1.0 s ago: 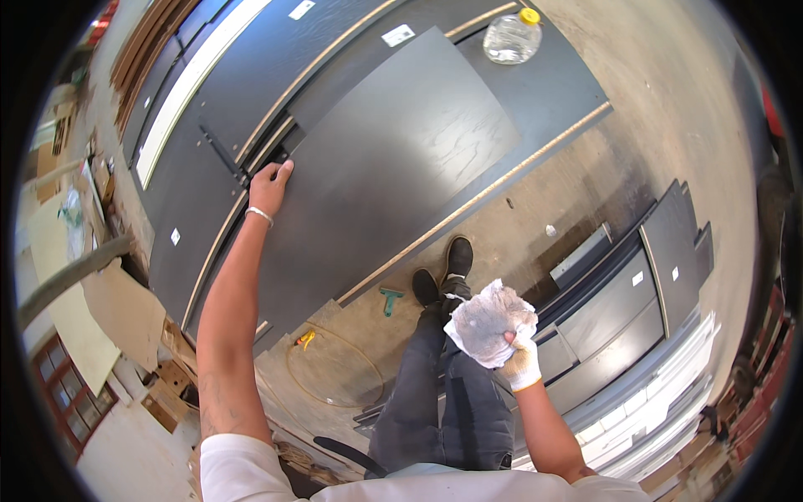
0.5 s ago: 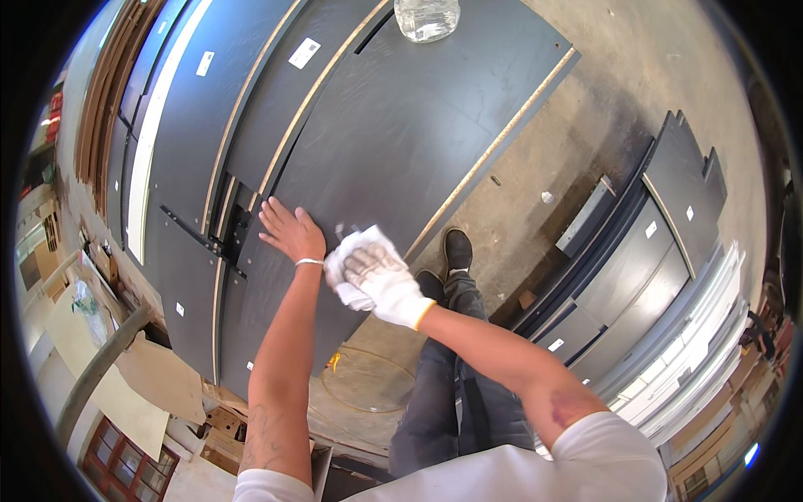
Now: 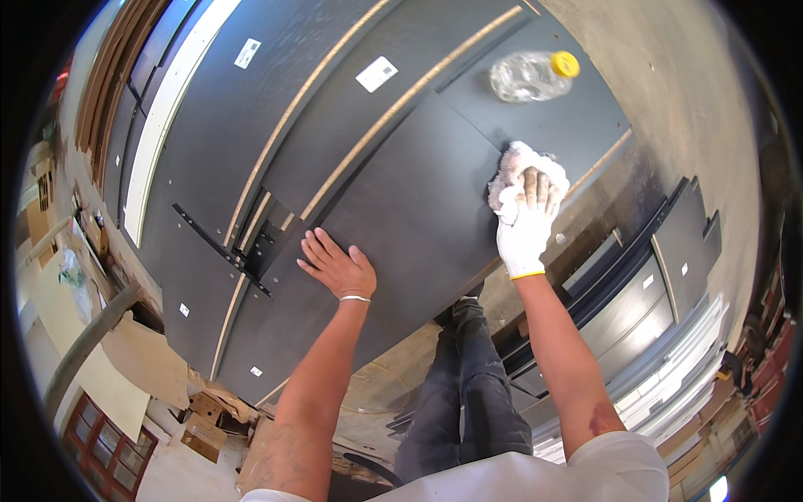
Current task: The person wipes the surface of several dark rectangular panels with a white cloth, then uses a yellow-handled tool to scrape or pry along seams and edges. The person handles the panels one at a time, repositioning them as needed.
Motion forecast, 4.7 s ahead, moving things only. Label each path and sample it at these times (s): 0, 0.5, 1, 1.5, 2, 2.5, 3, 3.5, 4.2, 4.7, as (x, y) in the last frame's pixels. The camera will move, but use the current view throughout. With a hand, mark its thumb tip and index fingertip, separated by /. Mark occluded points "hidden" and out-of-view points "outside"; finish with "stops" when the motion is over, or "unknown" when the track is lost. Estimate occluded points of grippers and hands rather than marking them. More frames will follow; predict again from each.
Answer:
white cloth: (524, 179) (473, 123) (357, 179) (357, 168) (268, 327) (281, 362) (328, 376) (329, 380) (342, 379) (349, 403)
dark rectangular panel: (395, 232) (395, 232) (395, 232) (395, 232) (395, 232) (395, 232) (395, 232) (395, 232) (387, 256) (387, 247)
left hand: (353, 247)/(316, 229) (364, 252)/(324, 232) (376, 244)/(334, 227) (400, 284)/(368, 259) (406, 308)/(383, 285) (406, 305)/(388, 282) (416, 305)/(399, 278) (409, 311)/(393, 284) (309, 348)/(317, 355) (315, 347)/(321, 354)
right hand: (504, 186)/(513, 166) (457, 144)/(462, 118) (381, 207)/(360, 189) (359, 187)/(337, 167) (285, 338)/(273, 332) (290, 365)/(280, 366) (335, 377)/(327, 377) (340, 379)/(334, 381) (357, 386)/(340, 383) (349, 408)/(341, 399)

